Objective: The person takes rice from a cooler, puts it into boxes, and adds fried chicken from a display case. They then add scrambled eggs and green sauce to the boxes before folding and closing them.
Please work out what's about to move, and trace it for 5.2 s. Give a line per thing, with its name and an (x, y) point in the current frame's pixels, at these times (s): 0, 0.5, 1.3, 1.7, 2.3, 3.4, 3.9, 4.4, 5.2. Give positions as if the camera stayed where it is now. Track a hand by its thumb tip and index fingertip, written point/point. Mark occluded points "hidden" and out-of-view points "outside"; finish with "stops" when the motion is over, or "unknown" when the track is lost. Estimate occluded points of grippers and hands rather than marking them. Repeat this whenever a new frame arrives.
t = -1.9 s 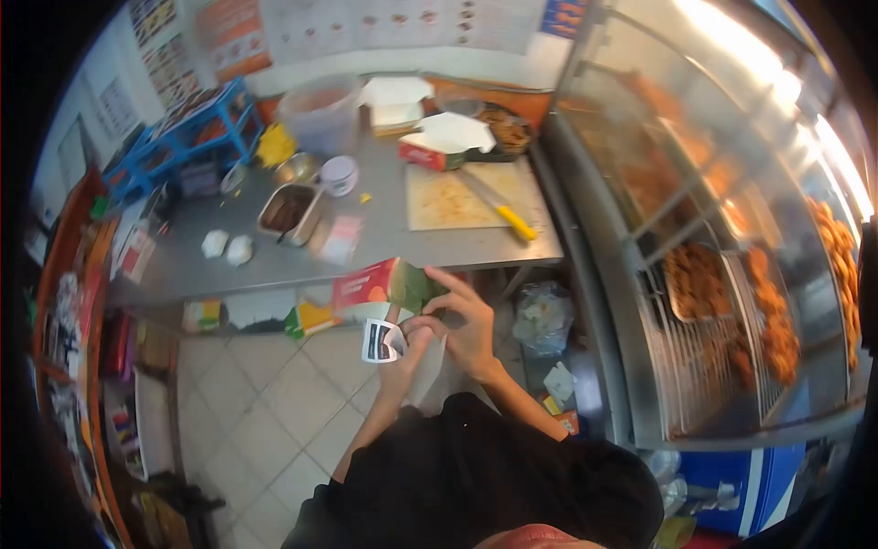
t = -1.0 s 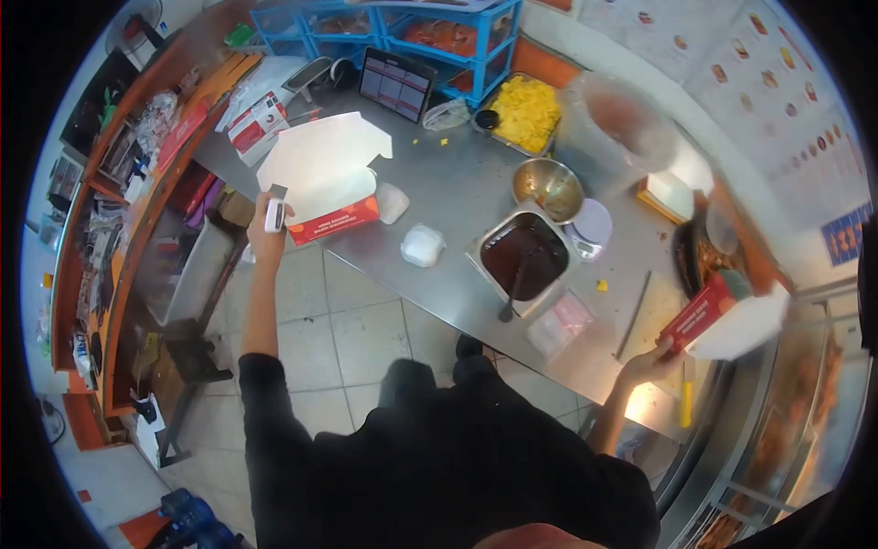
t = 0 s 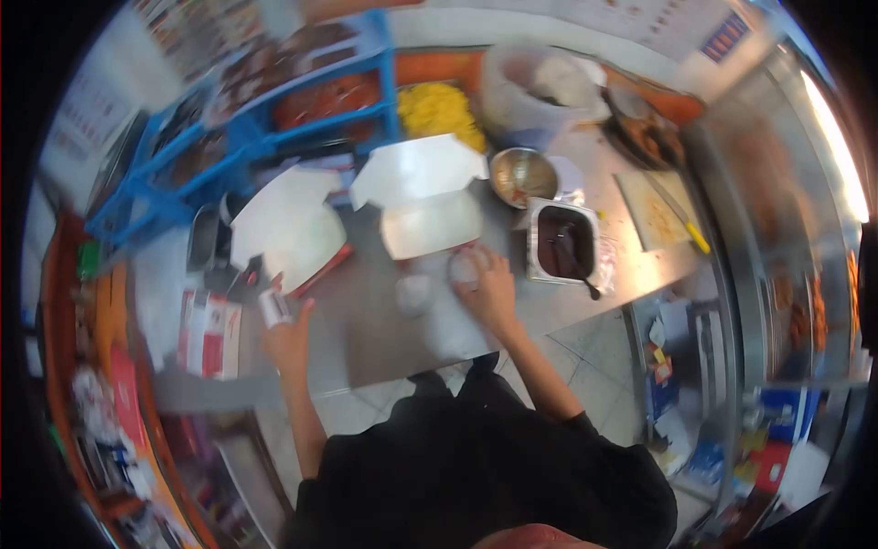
printed order receipt: (276, 307) (722, 377) (806, 412) (812, 402) (816, 392) (785, 402) (732, 429) (714, 411) (278, 285)
blue cooler lid: hidden (817, 437) (816, 405) (811, 394) (832, 375) stops
wrapped rice ball: hidden hidden hidden hidden hidden hidden hidden (742, 383) (432, 207)
left hand: (310, 302)/(281, 279) (757, 346)/(764, 312) (816, 407)/(814, 413) (820, 396)/(816, 400) (823, 389)/(822, 382) (788, 403)/(785, 396) (739, 424)/(732, 411) (730, 410)/(720, 386) (275, 267)/(270, 279)
right hand: (456, 284)/(470, 250) (698, 408)/(679, 402) (801, 429)/(803, 440) (814, 419)/(806, 422) (855, 369)/(855, 359) (764, 387)/(770, 364) (807, 392)/(812, 381) (743, 406)/(736, 370) (420, 221)/(420, 209)

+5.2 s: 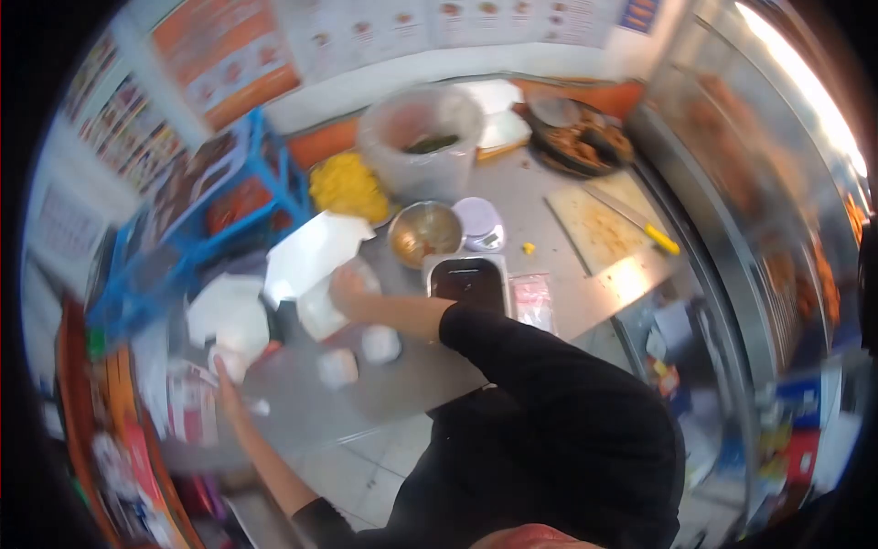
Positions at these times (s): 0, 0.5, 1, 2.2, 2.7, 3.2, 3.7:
printed order receipt: (226, 371) (406, 349) (611, 304) (806, 399) (730, 429) (776, 373) (769, 377)
left hand: (217, 359)/(223, 365) (282, 299)/(266, 303) (623, 316)/(609, 311) (803, 409)/(812, 393) (723, 443)/(723, 432) (779, 388)/(780, 377) (770, 395)/(767, 391)
right hand: (340, 297)/(340, 285) (596, 307)/(601, 293) (777, 409)/(778, 406) (801, 426)/(805, 424) (727, 431)/(728, 429) (795, 363)/(799, 358) (774, 413)/(786, 415)

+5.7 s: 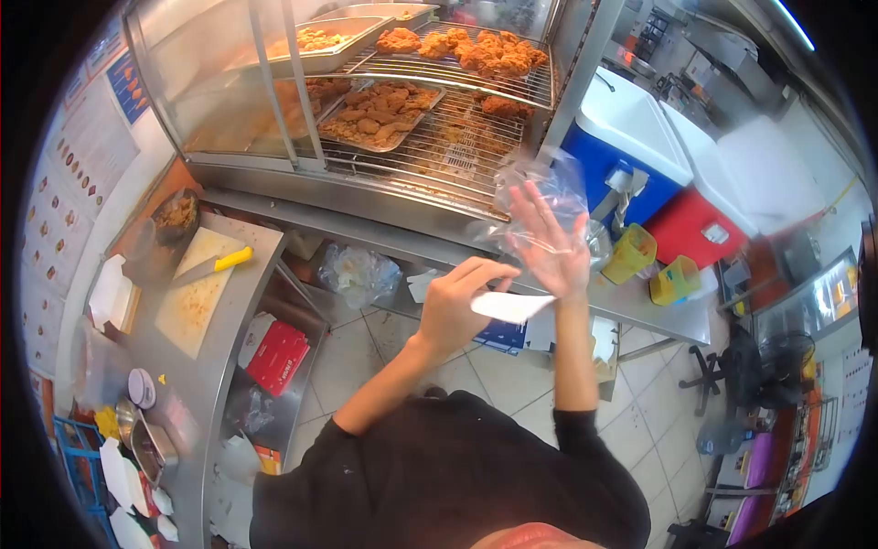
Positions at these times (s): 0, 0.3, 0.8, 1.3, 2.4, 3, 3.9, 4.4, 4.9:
printed order receipt: (510, 306) (505, 292) (480, 278) (462, 293) (293, 233) (282, 211) (194, 135) (159, 167) (141, 186)
sliding glass display door: (219, 89) (219, 89) (219, 89) (219, 89) (219, 89) (219, 89) (342, 34) (209, 83) (209, 83)
left hand: (508, 292)/(511, 273) (486, 273)/(493, 260) (458, 284)/(464, 273) (453, 284)/(450, 267) (292, 232)/(289, 219) (277, 207)/(278, 193) (188, 113)/(178, 123) (159, 153)/(175, 150) (148, 171)/(143, 172)
right hand: (586, 212)/(529, 187) (542, 226)/(504, 192) (466, 289)/(454, 279) (453, 255)/(431, 242) (321, 121)/(293, 107) (291, 99)/(329, 78) (475, 171)/(478, 145) (202, 94)/(176, 125) (151, 100)/(146, 106)

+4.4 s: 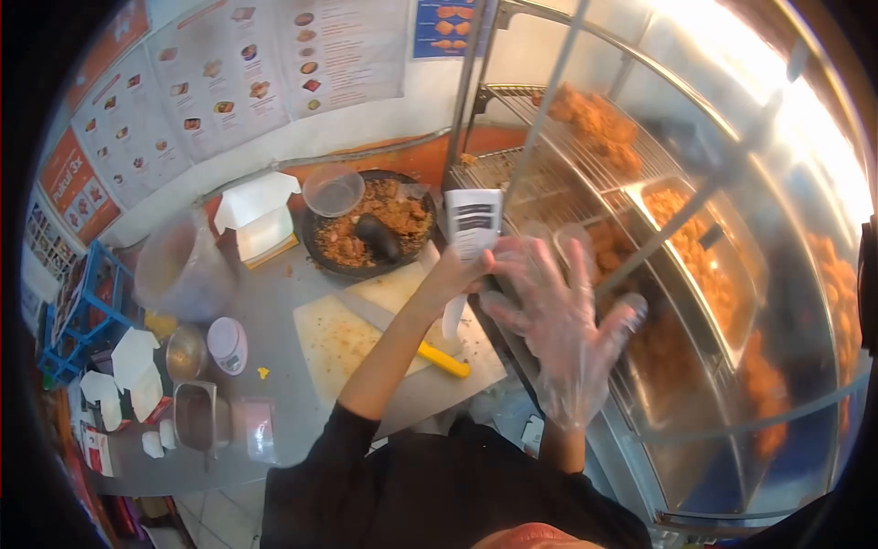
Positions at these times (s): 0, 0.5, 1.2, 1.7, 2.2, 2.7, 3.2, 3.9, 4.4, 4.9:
printed order receipt: (469, 244) (419, 237) (322, 347) (395, 247) (266, 377) (248, 420) (253, 417) (263, 456) (274, 454) (254, 496)
black stone pestle: (377, 237) (377, 237) (377, 237) (377, 237) (371, 229) (404, 171) (376, 187) (373, 183) (377, 249) (377, 249)
fried chicken piece: hidden hidden (541, 102) (398, 186) (351, 204) (351, 204) (351, 204) (351, 204) (359, 205) (373, 196)
left hand: (494, 241)/(502, 235) (448, 233)/(439, 222) (336, 348)/(336, 346) (386, 260)/(382, 255) (285, 379)/(287, 374) (266, 420)/(269, 418) (269, 415)/(271, 412) (275, 446)/(275, 441) (289, 446)/(288, 443) (266, 486)/(265, 482)
right hand: (656, 316)/(558, 249) (518, 111)/(485, 90) (532, 88)/(556, 89) (420, 190)/(415, 184) (375, 241)/(386, 231) (395, 156)/(389, 166) (365, 185)/(371, 157) (362, 191)/(367, 170) (369, 227)/(363, 206) (392, 178)/(385, 177)

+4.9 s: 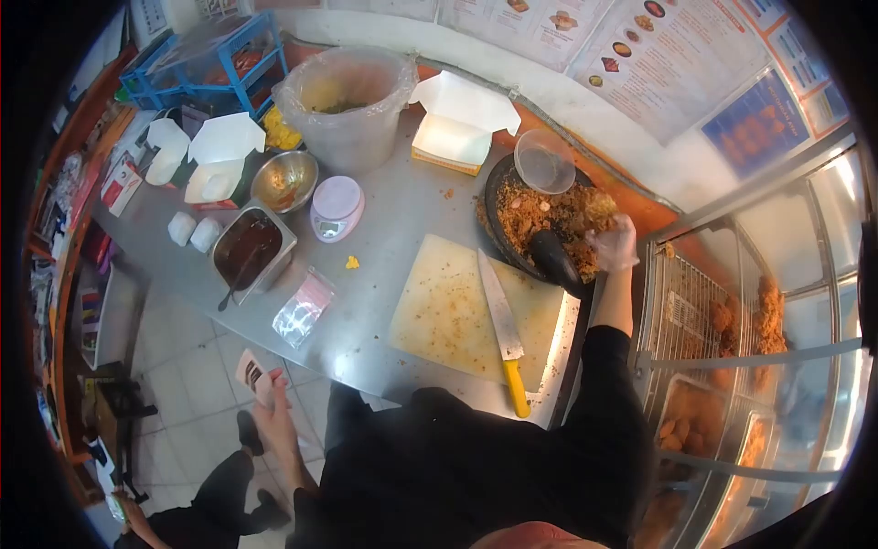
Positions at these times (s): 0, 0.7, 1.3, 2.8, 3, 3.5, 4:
printed order receipt: (255, 377) (131, 289) (131, 281) (238, 329) (236, 321) (243, 325) (241, 349)
black stone pestle: (554, 259) (554, 259) (554, 259) (555, 241) (645, 193) (565, 220) (601, 212)
fried chicken piece: (590, 214) (177, 152) (228, 189) stops
left hand: (277, 380)/(277, 371) (141, 289)/(146, 284) (146, 283)/(146, 273) (254, 325)/(251, 308) (251, 316)/(248, 299) (263, 324)/(260, 310) (253, 344)/(251, 330)
right hand: (614, 214)/(605, 203) (176, 149)/(189, 142) (253, 141)/(253, 128) (552, 241)/(578, 216) (621, 188)/(650, 180) (563, 217)/(586, 204) (582, 237)/(562, 207)

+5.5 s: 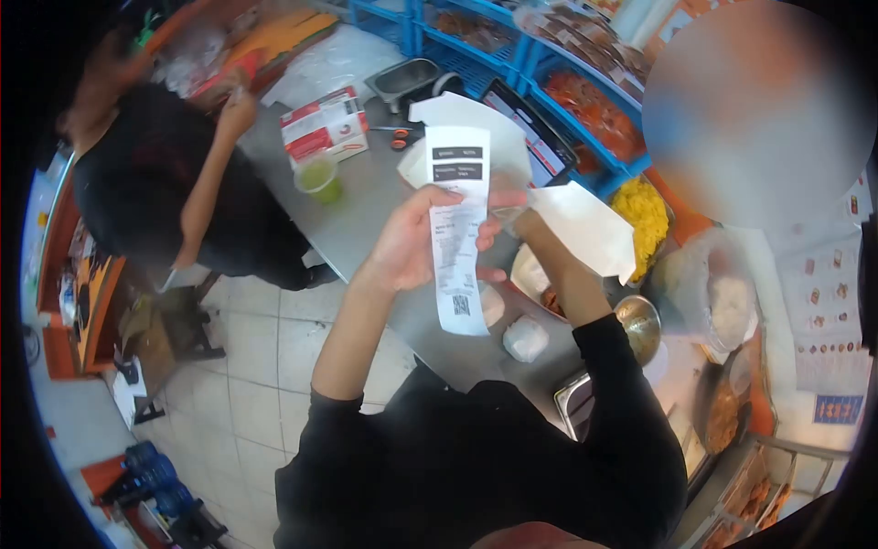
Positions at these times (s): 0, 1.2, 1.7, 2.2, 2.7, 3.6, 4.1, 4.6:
printed order receipt: (458, 231) (607, 236) (555, 241) (369, 315) (366, 212) (403, 169) (410, 149) (410, 149)
black serving spoon: hidden (626, 228) (609, 225) (627, 217) (591, 152) (621, 225) (643, 212) (584, 264)
scoop of scrambled egg: hidden hidden hidden hidden (598, 147) (436, 152) stops
left hand: (456, 194)/(516, 200) (569, 240)/(584, 228) (526, 257)/(539, 233) (377, 316)/(362, 298) (363, 211)/(349, 177) (396, 198)/(390, 160) (424, 176)/(437, 157) (477, 41)/(470, 35)
right hand: (468, 202)/(465, 191) (694, 299)/(691, 298) (610, 241)/(620, 216) (618, 222)/(631, 226) (587, 156)/(581, 179) (619, 240)/(637, 237) (641, 214)/(642, 226) (575, 267)/(603, 285)

